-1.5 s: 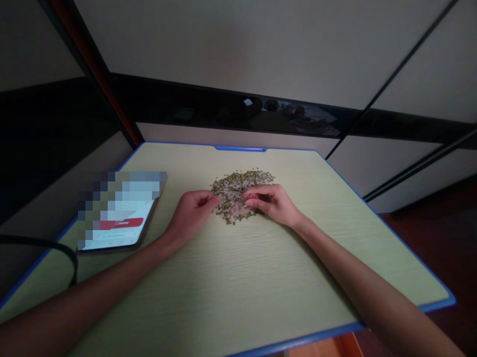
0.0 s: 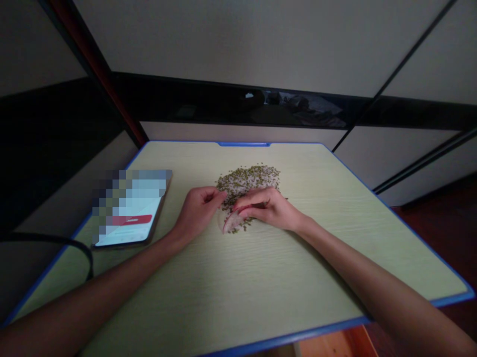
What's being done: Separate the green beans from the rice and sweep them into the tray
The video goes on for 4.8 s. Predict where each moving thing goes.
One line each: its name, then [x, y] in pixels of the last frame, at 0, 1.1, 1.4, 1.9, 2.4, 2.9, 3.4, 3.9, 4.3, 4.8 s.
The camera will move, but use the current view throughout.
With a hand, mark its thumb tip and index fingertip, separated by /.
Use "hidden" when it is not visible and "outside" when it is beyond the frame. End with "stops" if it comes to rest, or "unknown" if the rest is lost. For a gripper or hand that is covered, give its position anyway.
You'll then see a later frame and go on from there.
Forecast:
clear pink plastic protractor: [234, 221] [242, 238] [243, 239] [230, 212] [292, 176] [289, 186] [276, 189] [270, 202] [274, 212] [284, 193]
small batch of green beans and rice: [239, 226] [249, 241] [250, 242] [260, 232] [260, 232] [260, 232] [260, 232] [262, 230] [265, 231] [266, 234]
left hand: [225, 193]/[216, 210] [226, 194]/[217, 210] [226, 193]/[216, 210] [214, 185]/[209, 201] [201, 179]/[196, 194] [214, 184]/[209, 200] stops
right hand: [238, 216]/[232, 215] [246, 232]/[239, 234] [245, 233]/[238, 235] [231, 212]/[225, 209] [297, 174]/[295, 170] [291, 186]/[289, 184] [279, 188]/[274, 184] [272, 199]/[266, 195] [276, 211]/[270, 206] [286, 194]/[281, 187]

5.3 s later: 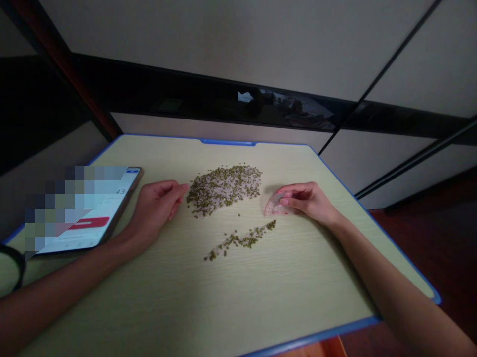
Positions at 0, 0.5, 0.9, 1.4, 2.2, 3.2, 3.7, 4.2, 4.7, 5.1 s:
clear pink plastic protractor: [277, 204] [278, 214] [280, 218] [278, 221] [275, 215] [277, 217] [282, 221] [279, 221] [276, 219] [279, 225]
right hand: [278, 203]/[276, 197] [280, 212]/[275, 205] [281, 215]/[276, 209] [279, 217]/[275, 211] [278, 215]/[273, 209] [278, 214]/[274, 210] [283, 216]/[278, 211] [281, 217]/[277, 213] [278, 216]/[274, 211] [280, 220]/[275, 215]

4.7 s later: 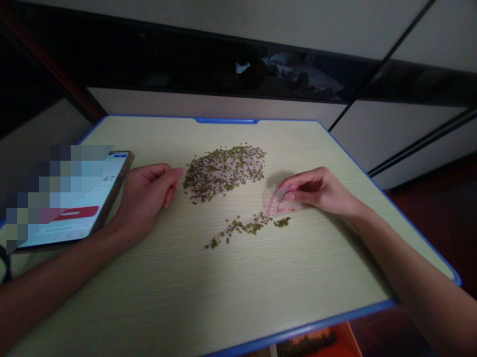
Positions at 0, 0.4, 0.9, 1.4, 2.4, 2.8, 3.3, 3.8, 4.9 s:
clear pink plastic protractor: [281, 202] [284, 209] [281, 206] [281, 203] [280, 206] [280, 205] [280, 207] [280, 213] [279, 206]

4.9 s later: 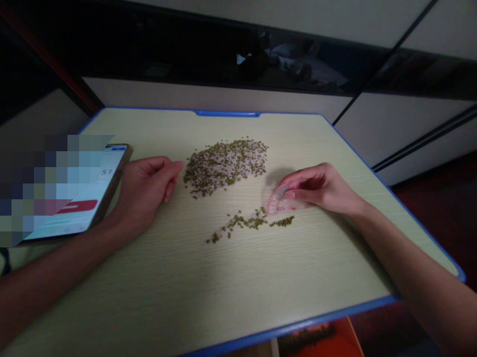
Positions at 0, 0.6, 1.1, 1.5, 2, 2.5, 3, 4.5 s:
clear pink plastic protractor: [281, 200] [280, 198] [278, 196] [281, 193] [278, 190] [278, 196] [274, 194] [281, 208]
right hand: [284, 197]/[277, 190] [283, 194]/[278, 188] [282, 193]/[277, 187] [281, 192]/[278, 185] [279, 188]/[275, 182] [280, 193]/[274, 187] [276, 192]/[270, 186] [284, 203]/[278, 199]

